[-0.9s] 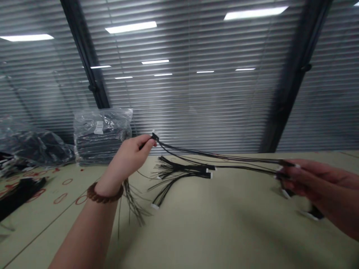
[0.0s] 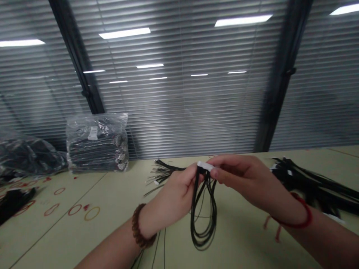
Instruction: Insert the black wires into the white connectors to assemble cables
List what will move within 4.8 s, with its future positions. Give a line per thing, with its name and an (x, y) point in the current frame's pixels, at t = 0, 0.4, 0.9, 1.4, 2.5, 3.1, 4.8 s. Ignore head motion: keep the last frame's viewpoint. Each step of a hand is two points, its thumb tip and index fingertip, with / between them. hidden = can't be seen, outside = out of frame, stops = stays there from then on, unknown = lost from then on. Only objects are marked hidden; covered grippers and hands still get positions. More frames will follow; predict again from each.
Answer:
black wire harness with white connectors: (202, 179) (211, 183) (227, 144) (206, 214) (205, 221) (198, 216) (187, 211)
left hand: (203, 175)/(207, 183) (211, 178)/(220, 179) (222, 201)/(217, 212) outside (199, 208)/(203, 206) (193, 210)/(190, 223) (183, 199)/(182, 193)
right hand: (208, 171)/(201, 170) (215, 169)/(208, 172) (231, 124)/(228, 129) (192, 186)/(192, 191) (188, 203)/(190, 209) (190, 202)/(192, 212) (216, 218)/(224, 230)

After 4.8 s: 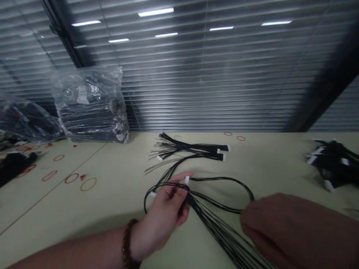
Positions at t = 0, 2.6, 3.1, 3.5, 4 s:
black wire harness with white connectors: (196, 204) (199, 210) (198, 211) (198, 213) (200, 213)
left hand: (193, 188)/(190, 177) (198, 192)/(197, 188) (196, 194)/(196, 188) (200, 199)/(199, 191) (201, 196)/(199, 192)
right hand: (245, 223)/(258, 244) (265, 151)/(256, 166) (223, 201)/(226, 212) (224, 201)/(221, 210) (219, 200)/(216, 207)

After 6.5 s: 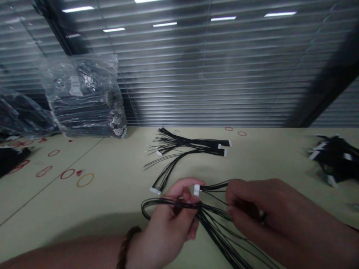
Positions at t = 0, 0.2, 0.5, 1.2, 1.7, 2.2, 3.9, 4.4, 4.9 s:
black wire harness with white connectors: (202, 211) (204, 219) (206, 220) (199, 201) (201, 202) (201, 204) (199, 200) (201, 206) (202, 203)
left hand: (201, 196)/(201, 189) (205, 201)/(208, 194) (207, 206)/(209, 197) (197, 185)/(191, 175) (199, 186)/(193, 177) (198, 187)/(194, 178) (196, 183)/(192, 175) (200, 189)/(199, 183) (201, 188)/(197, 180)
right hand: (233, 208)/(236, 224) (220, 203)/(222, 217) (217, 204)/(218, 215) (245, 223)/(244, 239) (263, 157)/(272, 180) (246, 180)/(250, 201) (262, 231)/(250, 233) (217, 210)/(218, 223) (268, 172)/(250, 171)

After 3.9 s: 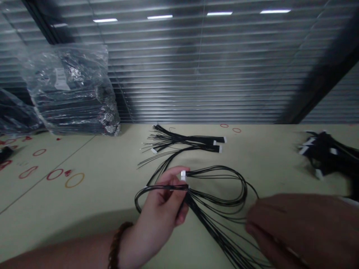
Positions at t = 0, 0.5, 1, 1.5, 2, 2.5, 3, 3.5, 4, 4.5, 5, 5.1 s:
black wire harness with white connectors: (193, 197) (196, 204) (197, 202) (198, 205) (198, 208) (200, 213) (200, 211) (200, 212) (190, 193) (193, 198) (193, 200) (193, 202)
left hand: (190, 181)/(187, 172) (194, 187)/(194, 180) (196, 186)/(191, 178) (196, 187)/(192, 179) (199, 190)/(196, 183) (199, 196)/(199, 190) (201, 192)/(200, 186) (204, 195)/(202, 188) (187, 179)/(184, 169) (190, 183)/(187, 172) (191, 184)/(188, 172) (193, 185)/(189, 173)
right hand: (256, 226)/(245, 229) (212, 207)/(213, 220) (263, 168)/(246, 167) (264, 143)/(258, 166) (208, 191)/(218, 199) (214, 197)/(218, 209) (213, 198)/(210, 202) (212, 201)/(200, 199) (247, 223)/(247, 244) (263, 197)/(266, 225) (251, 174)/(254, 185) (230, 200)/(234, 210)

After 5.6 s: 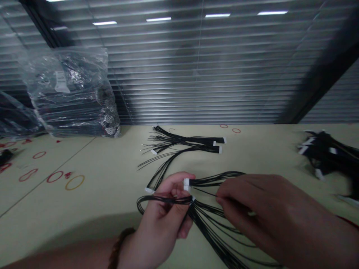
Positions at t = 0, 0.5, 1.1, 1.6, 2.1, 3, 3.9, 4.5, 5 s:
left hand: (195, 190)/(193, 180) (198, 196)/(197, 188) (196, 193)/(195, 184) (195, 187)/(192, 178) (195, 186)/(192, 179) (196, 194)/(197, 186) (190, 187)/(190, 178) (192, 188)/(190, 178) (194, 190)/(192, 180)
right hand: (225, 198)/(228, 213) (219, 198)/(215, 209) (211, 215)/(205, 226) (268, 169)/(270, 179) unknown

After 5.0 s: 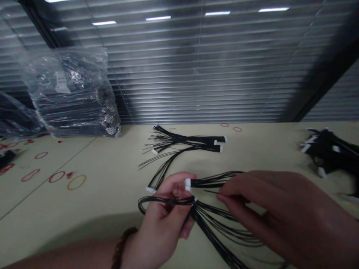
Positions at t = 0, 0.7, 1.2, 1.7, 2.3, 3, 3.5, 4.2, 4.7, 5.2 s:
black wire harness with white connectors: (198, 208) (200, 211) (199, 205) (198, 205) (197, 203) (198, 204) (198, 203) (200, 209) (203, 213) (195, 198)
left hand: (196, 189)/(193, 179) (200, 197)/(198, 185) (201, 189)/(196, 180) (197, 192)/(195, 181) (195, 187)/(193, 178) (196, 189)/(193, 179) (194, 188)/(193, 177) (199, 193)/(197, 183) (202, 198)/(203, 189) (193, 182)/(190, 173)
right hand: (230, 196)/(231, 203) (212, 212)/(212, 205) (229, 202)/(221, 206) (210, 216)/(206, 230) (213, 212)/(218, 233) (211, 215)/(210, 227) unknown

